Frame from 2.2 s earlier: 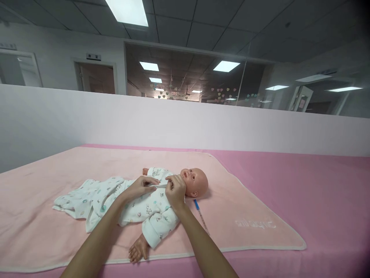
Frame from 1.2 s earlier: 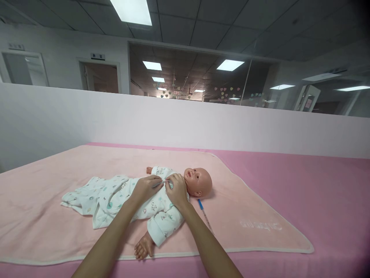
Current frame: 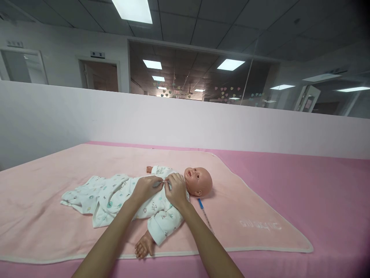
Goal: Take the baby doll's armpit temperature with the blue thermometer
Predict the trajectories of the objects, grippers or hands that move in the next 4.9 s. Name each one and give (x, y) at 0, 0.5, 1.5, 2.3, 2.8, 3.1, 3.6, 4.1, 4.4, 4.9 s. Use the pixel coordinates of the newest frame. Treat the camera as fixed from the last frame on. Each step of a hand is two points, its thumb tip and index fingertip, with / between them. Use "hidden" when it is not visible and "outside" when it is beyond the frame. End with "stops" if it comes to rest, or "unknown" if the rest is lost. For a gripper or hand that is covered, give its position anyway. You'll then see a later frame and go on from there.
left hand: (161, 183)/(163, 182) (160, 179)/(163, 180) (148, 186)/(149, 187) (148, 188)/(151, 187) (145, 188)/(149, 188) (143, 186)/(145, 189) (141, 184)/(138, 193) (162, 162)/(165, 167) (173, 177)/(173, 182) (171, 183)/(175, 183)
right hand: (167, 183)/(166, 183) (169, 180)/(166, 181) (169, 180)/(166, 182) (170, 180)/(167, 181) (170, 180)/(167, 181) (170, 181)/(168, 183) (173, 183)/(168, 185) (175, 185)/(169, 178) stops

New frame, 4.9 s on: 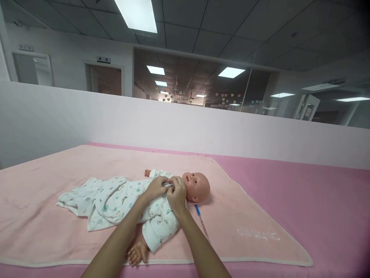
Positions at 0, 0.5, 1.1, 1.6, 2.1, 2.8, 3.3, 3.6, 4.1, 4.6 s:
left hand: (168, 187)/(172, 187) (169, 181)/(170, 185) (170, 181)/(170, 176) (164, 172)/(164, 175) (162, 172)/(162, 172) (162, 171)/(164, 173) (161, 169)/(164, 172) (162, 175)/(166, 168) (158, 177)/(158, 174) (159, 181)/(156, 176)
right hand: (174, 190)/(167, 185) (173, 188)/(167, 185) (173, 187)/(167, 185) (206, 206)/(200, 203) (211, 240)/(211, 242) (178, 178)/(175, 184) (173, 180)/(168, 180) (173, 180)/(168, 179) (172, 181)/(167, 182) (176, 182)/(170, 178)

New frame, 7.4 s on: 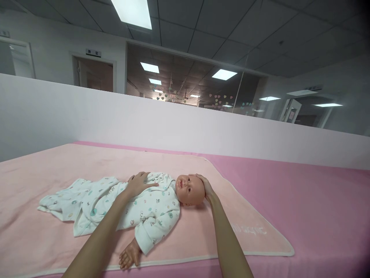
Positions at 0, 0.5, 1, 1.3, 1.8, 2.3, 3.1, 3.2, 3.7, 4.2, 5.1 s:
left hand: (154, 182)/(151, 174) (154, 183)/(151, 174) (154, 182)/(151, 174) (154, 182)/(151, 174) (154, 182)/(151, 174) (154, 183)/(151, 174) (154, 180)/(151, 172) (154, 178)/(150, 173) (152, 176)/(149, 173) (161, 179)/(160, 184) (161, 177)/(163, 177)
right hand: (196, 174)/(191, 173) (196, 174)/(192, 171) (196, 174)/(190, 175) (196, 174)/(190, 177) (196, 174)/(190, 176) (196, 174)/(191, 176) (197, 173)/(192, 175) (200, 172)/(195, 174) (160, 194)/(156, 197) (164, 187)/(158, 185) (175, 166)/(172, 164)

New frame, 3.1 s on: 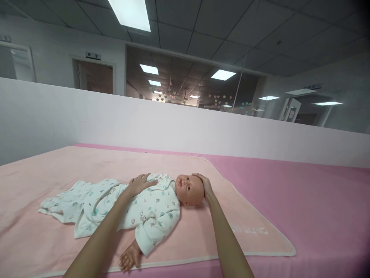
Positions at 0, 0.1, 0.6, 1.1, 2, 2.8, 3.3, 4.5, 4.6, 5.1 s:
blue-capped thermometer: hidden hidden hidden hidden (168, 175) (155, 173) (155, 173) (202, 225) stops
left hand: (154, 181)/(151, 174) (154, 179)/(150, 174) (152, 177)/(149, 174) (161, 179)/(160, 185) (161, 178)/(163, 178) (146, 166)/(148, 169) (144, 168)/(144, 168) (168, 185)/(170, 183) (168, 184)/(170, 182) (164, 176)/(165, 183)
right hand: (196, 173)/(192, 176) (199, 172)/(195, 175) (160, 195)/(156, 198) (164, 187)/(158, 186) (175, 166)/(171, 165) (170, 168)/(171, 170) (168, 170)/(166, 170) (199, 230)/(200, 216) (196, 221)/(197, 209) (167, 187)/(162, 181)

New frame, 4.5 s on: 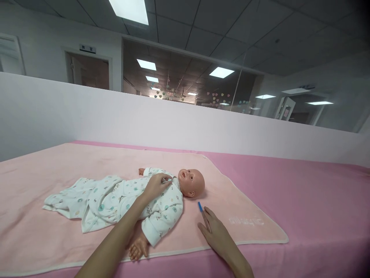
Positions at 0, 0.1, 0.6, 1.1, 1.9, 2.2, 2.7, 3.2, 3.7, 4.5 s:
left hand: (171, 181)/(173, 179) (172, 180)/(173, 178) (167, 173)/(168, 179) (169, 177)/(168, 175) (169, 175)/(171, 182) (169, 175)/(169, 184) stops
right hand: (202, 223)/(202, 210) (199, 214)/(199, 204) (171, 183)/(165, 178) (172, 179)/(167, 178) (173, 182)/(167, 181) (173, 182)/(167, 182) (173, 180)/(167, 179) (172, 181)/(167, 180) (171, 181)/(166, 177) (171, 182)/(167, 182)

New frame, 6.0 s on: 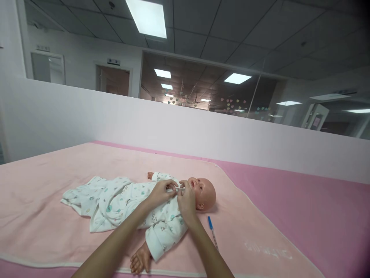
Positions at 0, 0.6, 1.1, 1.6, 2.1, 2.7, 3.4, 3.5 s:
left hand: (176, 192)/(180, 186) (164, 195)/(165, 189) (164, 193)/(161, 194) (162, 193)/(163, 191) (162, 192)/(160, 196) (162, 192)/(161, 194) (163, 189)/(163, 193) (163, 190)/(163, 192)
right hand: (182, 190)/(178, 184) (168, 191)/(163, 190) (166, 192)/(163, 190) (168, 190)/(163, 188) (167, 190)/(163, 189) (167, 189)/(163, 189) (165, 191)/(162, 189) (165, 193)/(162, 189)

